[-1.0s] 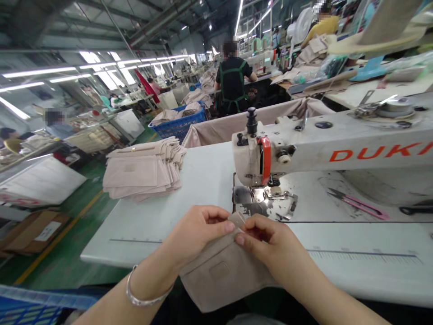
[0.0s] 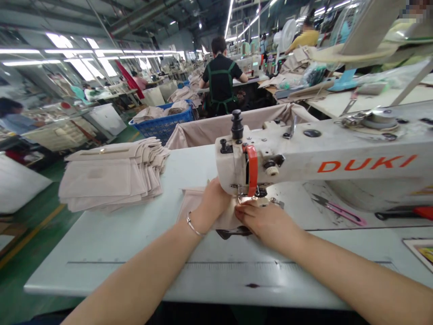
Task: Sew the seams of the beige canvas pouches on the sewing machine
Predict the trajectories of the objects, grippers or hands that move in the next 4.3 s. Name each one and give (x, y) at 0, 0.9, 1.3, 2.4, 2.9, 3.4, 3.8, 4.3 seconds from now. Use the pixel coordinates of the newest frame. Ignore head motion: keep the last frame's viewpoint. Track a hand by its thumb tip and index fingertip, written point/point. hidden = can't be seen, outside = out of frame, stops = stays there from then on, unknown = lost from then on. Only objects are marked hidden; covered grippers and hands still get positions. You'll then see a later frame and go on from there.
beige canvas pouch: (206, 211) (208, 219) (209, 216) (208, 206) (211, 205) (211, 205) (209, 204) (209, 192)
left hand: (235, 188)/(237, 188) (236, 216)/(245, 210) (236, 213)/(243, 207) (238, 224)/(248, 216) (240, 230)/(247, 225) (241, 227)/(248, 226) (242, 225)/(247, 223) (239, 207)/(241, 209)
right hand: (248, 222)/(237, 218) (249, 238)/(238, 228) (247, 237)/(236, 228) (253, 241)/(243, 236) (261, 236)/(250, 235) (261, 237)/(246, 230) (261, 239)/(243, 225) (255, 232)/(245, 217)

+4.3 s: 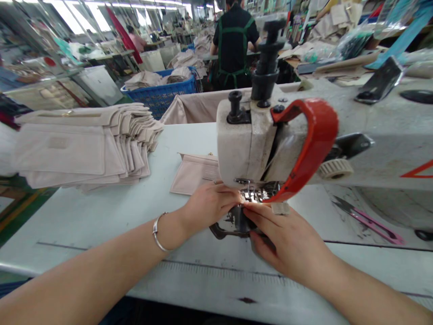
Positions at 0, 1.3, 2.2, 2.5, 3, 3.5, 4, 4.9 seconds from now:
beige canvas pouch: (205, 179) (226, 262) (222, 240) (220, 245) (221, 242) (220, 242) (220, 241) (217, 237)
left hand: (240, 201)/(242, 202) (239, 221)/(250, 211) (186, 214)/(210, 231) (211, 294)/(231, 256) (236, 296)/(255, 295) (230, 299)/(249, 301) (235, 299)/(252, 300) (236, 300)/(247, 298)
right hand: (257, 233)/(245, 213) (256, 244)/(248, 238) (252, 241)/(248, 240) (253, 300)/(256, 305) (268, 322)/(256, 315) outside/(255, 312) (275, 324)/(258, 314) (265, 315)/(249, 298)

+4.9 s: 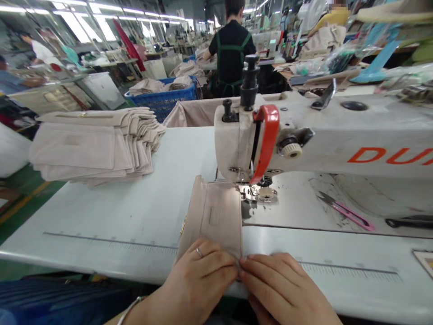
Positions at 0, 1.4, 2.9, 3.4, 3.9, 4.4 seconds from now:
beige canvas pouch: (214, 226) (214, 169) (202, 222) (203, 215) (204, 192) (207, 187)
left hand: (230, 279)/(239, 278) (234, 193)/(237, 195) (238, 251)/(245, 216) (237, 240)/(243, 224) (236, 213)/(240, 205) (230, 208)/(234, 204)
right hand: (255, 289)/(241, 277) (247, 218)/(240, 205) (252, 225)/(242, 222) (252, 227)/(236, 219) (256, 216)/(239, 204) (256, 203)/(264, 214)

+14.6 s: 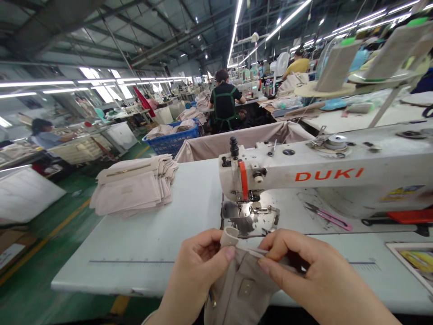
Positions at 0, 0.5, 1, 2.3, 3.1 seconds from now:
beige canvas pouch: (238, 284) (217, 297) (208, 219) (216, 223) (216, 221)
left hand: (237, 250)/(236, 247) (228, 249)/(229, 252) (232, 200)/(232, 197) (237, 221)/(244, 214) (239, 229)/(242, 211)
right hand: (265, 261)/(273, 272) (259, 282)/(243, 289) (241, 225)/(234, 226) (250, 230)/(241, 229) (259, 219)/(256, 213)

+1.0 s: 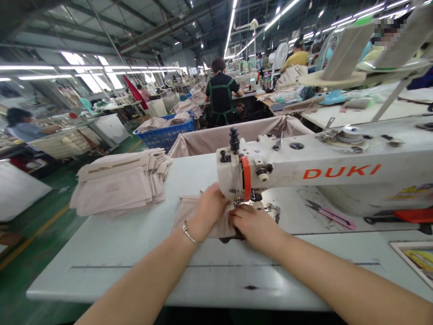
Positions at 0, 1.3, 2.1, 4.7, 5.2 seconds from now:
beige canvas pouch: (204, 218) (213, 223) stops
left hand: (230, 198)/(230, 195) (235, 221)/(243, 213) (238, 230)/(241, 210) (232, 225)/(234, 211) (236, 224)/(242, 211)
right hand: (240, 225)/(233, 226) (249, 231)/(239, 229) (259, 219)/(256, 212) unknown

